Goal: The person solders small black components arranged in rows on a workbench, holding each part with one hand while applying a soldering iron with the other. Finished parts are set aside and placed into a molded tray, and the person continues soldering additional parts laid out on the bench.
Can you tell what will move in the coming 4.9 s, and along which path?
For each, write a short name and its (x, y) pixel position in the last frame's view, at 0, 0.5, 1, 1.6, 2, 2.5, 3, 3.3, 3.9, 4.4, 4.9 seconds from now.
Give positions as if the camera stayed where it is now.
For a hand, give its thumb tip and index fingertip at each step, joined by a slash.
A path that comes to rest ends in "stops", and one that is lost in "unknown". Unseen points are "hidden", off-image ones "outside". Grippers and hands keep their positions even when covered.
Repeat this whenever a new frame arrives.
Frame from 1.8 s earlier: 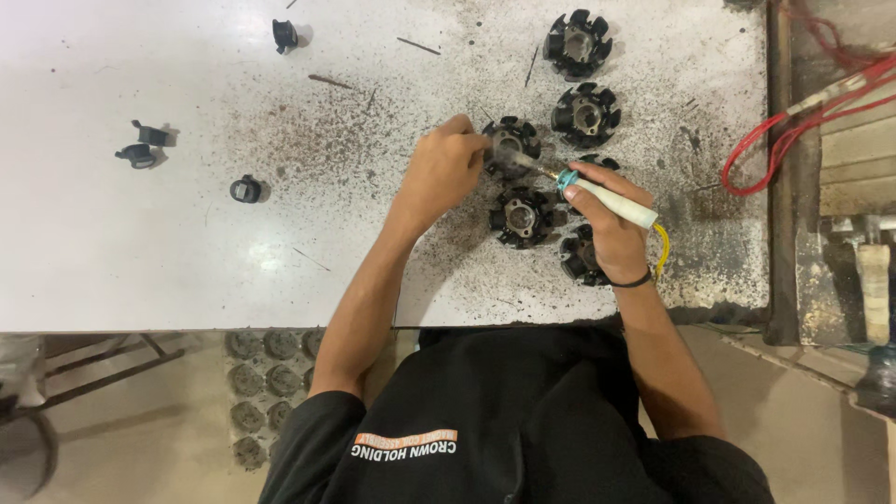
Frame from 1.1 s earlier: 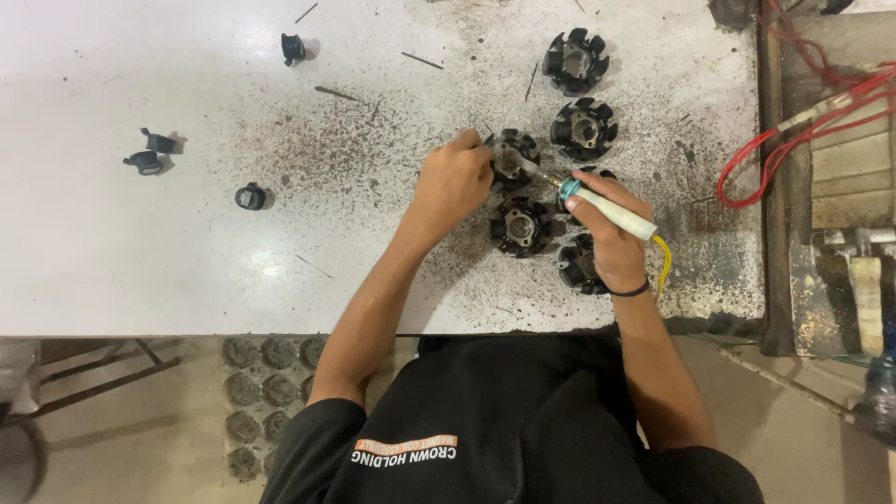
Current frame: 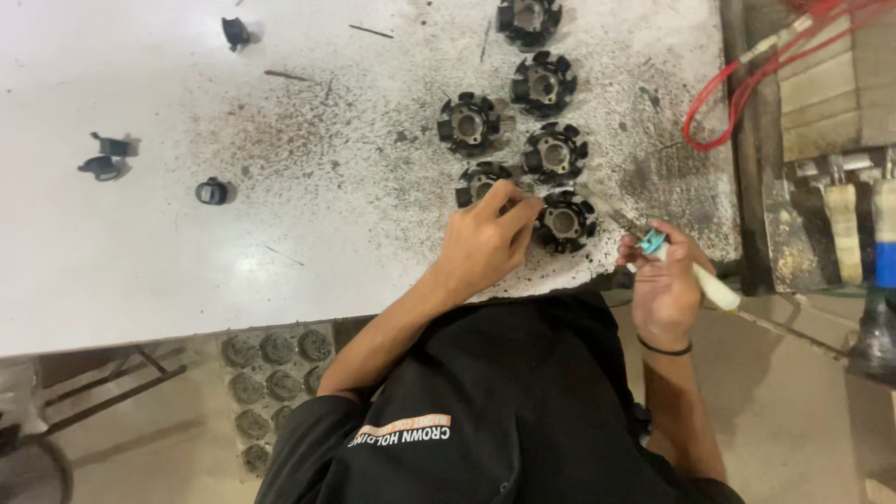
soldering iron with white handle and teal collar: (664, 252) (638, 285) (628, 288) (617, 298) (626, 292) (622, 292) (675, 274) (630, 221) (611, 221) (615, 219) (622, 221)
left hand: (522, 219)/(531, 202) (530, 240)/(539, 218) (526, 230)/(533, 224) (529, 235)/(540, 223) (527, 236)/(539, 224) (524, 234)/(534, 224) (523, 221)/(535, 212) (540, 156)/(536, 138) (515, 166)/(525, 158) (518, 164)/(532, 157) (521, 172)/(528, 168)
right hand: (684, 250)/(655, 224) (641, 275)/(630, 255) (630, 277)/(617, 262) (618, 284)/(612, 265) (628, 283)/(619, 263) (620, 282)/(613, 262) (672, 261)/(665, 239) (634, 212)/(629, 195) (608, 212)/(605, 196) (612, 211)/(606, 194) (618, 214)/(613, 197)

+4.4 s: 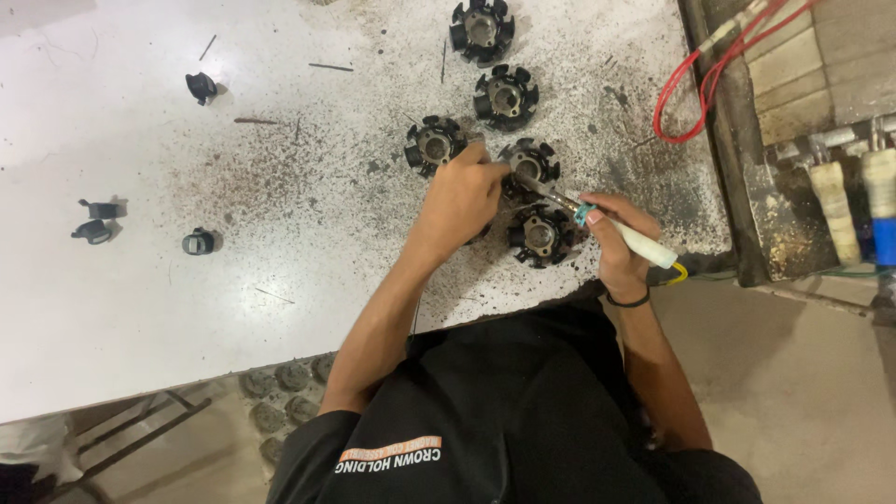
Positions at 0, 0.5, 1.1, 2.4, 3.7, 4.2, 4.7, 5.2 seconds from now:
soldering iron with white handle and teal collar: (598, 221) (605, 222) (601, 224) (613, 222) (587, 231) (583, 237) (603, 108) (595, 126)
left hand: (494, 177)/(507, 169) (499, 185)/(505, 180) (495, 176)/(507, 167) (496, 178)/(500, 168) (494, 179)/(497, 173) (491, 171)/(491, 166) (477, 79)/(474, 67) (475, 117)/(483, 110)
right hand: (593, 214)/(586, 196) (600, 216)/(594, 199) (600, 216)/(591, 199) (612, 214)/(602, 198) (572, 231)/(571, 205) (572, 233)/(573, 206) (601, 106)/(590, 92) (596, 116)/(583, 109)

